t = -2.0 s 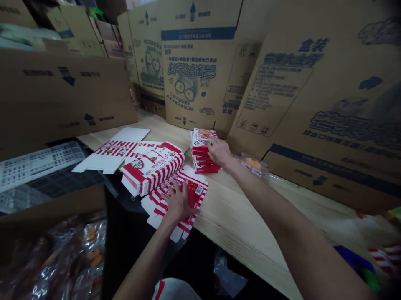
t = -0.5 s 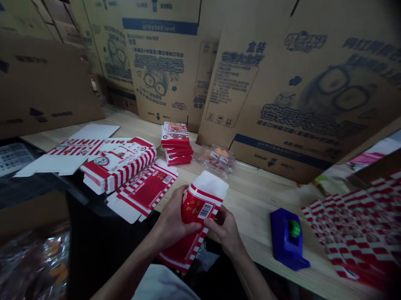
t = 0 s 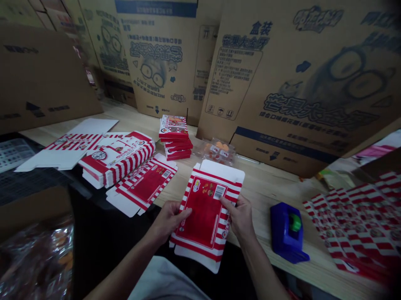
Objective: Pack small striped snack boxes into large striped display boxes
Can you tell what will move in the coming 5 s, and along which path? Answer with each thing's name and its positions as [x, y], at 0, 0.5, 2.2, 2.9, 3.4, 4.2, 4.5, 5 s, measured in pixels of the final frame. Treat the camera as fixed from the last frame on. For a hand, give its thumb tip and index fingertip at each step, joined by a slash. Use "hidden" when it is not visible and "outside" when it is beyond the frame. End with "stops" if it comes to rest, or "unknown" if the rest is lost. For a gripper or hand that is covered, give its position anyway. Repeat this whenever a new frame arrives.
red and white striped snack box: [206, 215] [201, 206] [206, 256] [207, 257] [212, 231] [209, 268] stops
left hand: [194, 209]/[195, 213] [187, 209]/[190, 216] [204, 216]/[203, 214] [203, 218]/[204, 218] [206, 217]/[203, 220] [209, 224]/[207, 228] [205, 229]/[205, 230] [209, 229]/[208, 227]
right hand: [220, 197]/[221, 192] [217, 203]/[213, 201] [234, 235]/[237, 220] [232, 234]/[232, 226] unknown

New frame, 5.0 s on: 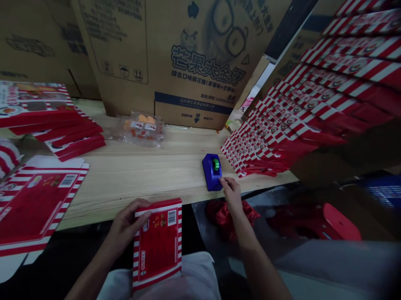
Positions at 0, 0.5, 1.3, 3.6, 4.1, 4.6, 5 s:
red and white striped snack box: [158, 243] [159, 241] [125, 262] [123, 190] [111, 194] [99, 199] [91, 205]
clear plastic candy packet: [142, 127] [142, 127] [142, 127] [142, 127] [141, 127] [151, 126] [153, 167]
left hand: [149, 212]/[150, 210] [150, 209]/[151, 204] [153, 207]/[154, 207] [120, 214]/[114, 175] unknown
right hand: [222, 177]/[222, 179] [224, 186]/[221, 187] [158, 216]/[169, 217] [237, 147]/[257, 122] [154, 122]/[158, 126] [153, 117]/[159, 118] [160, 171]/[154, 173]

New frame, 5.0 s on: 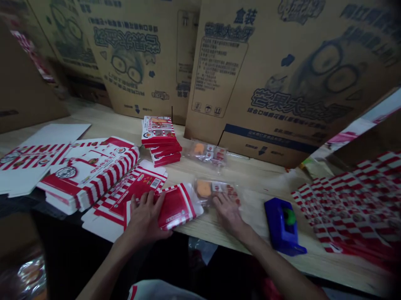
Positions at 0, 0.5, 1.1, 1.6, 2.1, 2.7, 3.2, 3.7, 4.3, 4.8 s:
red and white striped snack box: [165, 208] [166, 211] [175, 214] [182, 216] [204, 254] [206, 290] [205, 294] [204, 298] [205, 297] [203, 288]
clear plastic candy packet: [217, 193] [214, 200] [215, 202] hidden hidden hidden hidden hidden hidden hidden
left hand: [168, 226]/[164, 192] [170, 233]/[166, 196] [179, 239]/[175, 198] [190, 239]/[183, 200] [199, 240]/[190, 208] [203, 251]/[201, 238] [199, 241]/[197, 228] [197, 245]/[197, 243] [199, 247]/[199, 243] [199, 240]/[194, 238]
right hand: [221, 199]/[216, 199] [201, 182]/[196, 180] [212, 184]/[208, 181] [213, 207]/[211, 198] [230, 233]/[240, 230] [231, 252]/[228, 250] [226, 246]/[226, 246] [224, 251]/[223, 247] [227, 254]/[227, 253] [292, 253]/[291, 244]

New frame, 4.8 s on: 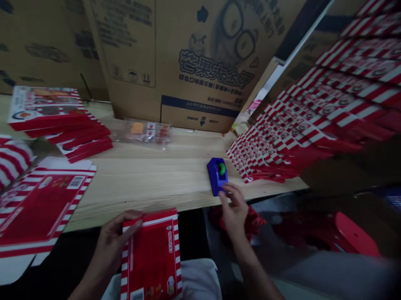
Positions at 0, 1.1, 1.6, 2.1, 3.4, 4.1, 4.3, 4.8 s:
red and white striped snack box: [152, 258] [156, 264] [156, 273] [158, 279] [36, 97] stops
red and white striped snack box: [41, 210] [41, 210] [41, 210] [41, 210] [52, 204] [66, 216] [101, 216] [142, 209]
left hand: [141, 221]/[138, 222] [145, 220]/[142, 220] [154, 224]/[151, 222] [156, 235]/[154, 233] [89, 215]/[34, 195] [88, 237]/[24, 201] [108, 233]/[72, 197] [116, 221]/[118, 220]
right hand: [219, 194]/[219, 188] [225, 200]/[227, 203] [160, 230]/[170, 218] unknown

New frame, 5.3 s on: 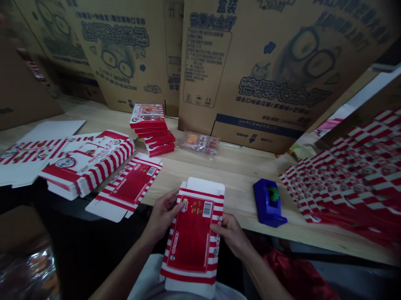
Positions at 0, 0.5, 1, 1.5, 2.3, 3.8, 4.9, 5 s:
red and white striped snack box: [194, 236] [196, 245] [196, 248] [197, 252] [198, 251] [179, 251] [175, 199] [176, 199]
left hand: [184, 204]/[184, 188] [189, 209]/[191, 207] [190, 210]/[191, 208] [191, 214]/[193, 214] [189, 215]/[189, 220] [205, 215]/[204, 212] [162, 213]/[160, 182] [167, 222]/[176, 183]
right hand: [211, 224]/[208, 215] [221, 215]/[218, 214] [219, 218]/[219, 218] [216, 222]/[216, 220] [232, 229]/[232, 214] [209, 222]/[216, 229] [194, 148]/[191, 142] unknown

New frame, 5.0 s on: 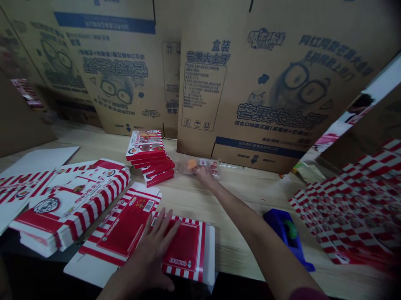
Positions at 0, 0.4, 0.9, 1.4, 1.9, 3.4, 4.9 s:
red and white striped snack box: [179, 246] [170, 233] [177, 244] [181, 248] [198, 265] outside outside
clear plastic candy packet: [203, 169] [222, 178] [235, 245] [230, 233] hidden hidden hidden
left hand: [168, 277]/[178, 221] [177, 261]/[180, 214] [191, 268]/[189, 218] [198, 274]/[192, 223] [209, 265]/[190, 222] [207, 275]/[204, 271] [210, 273]/[204, 273]

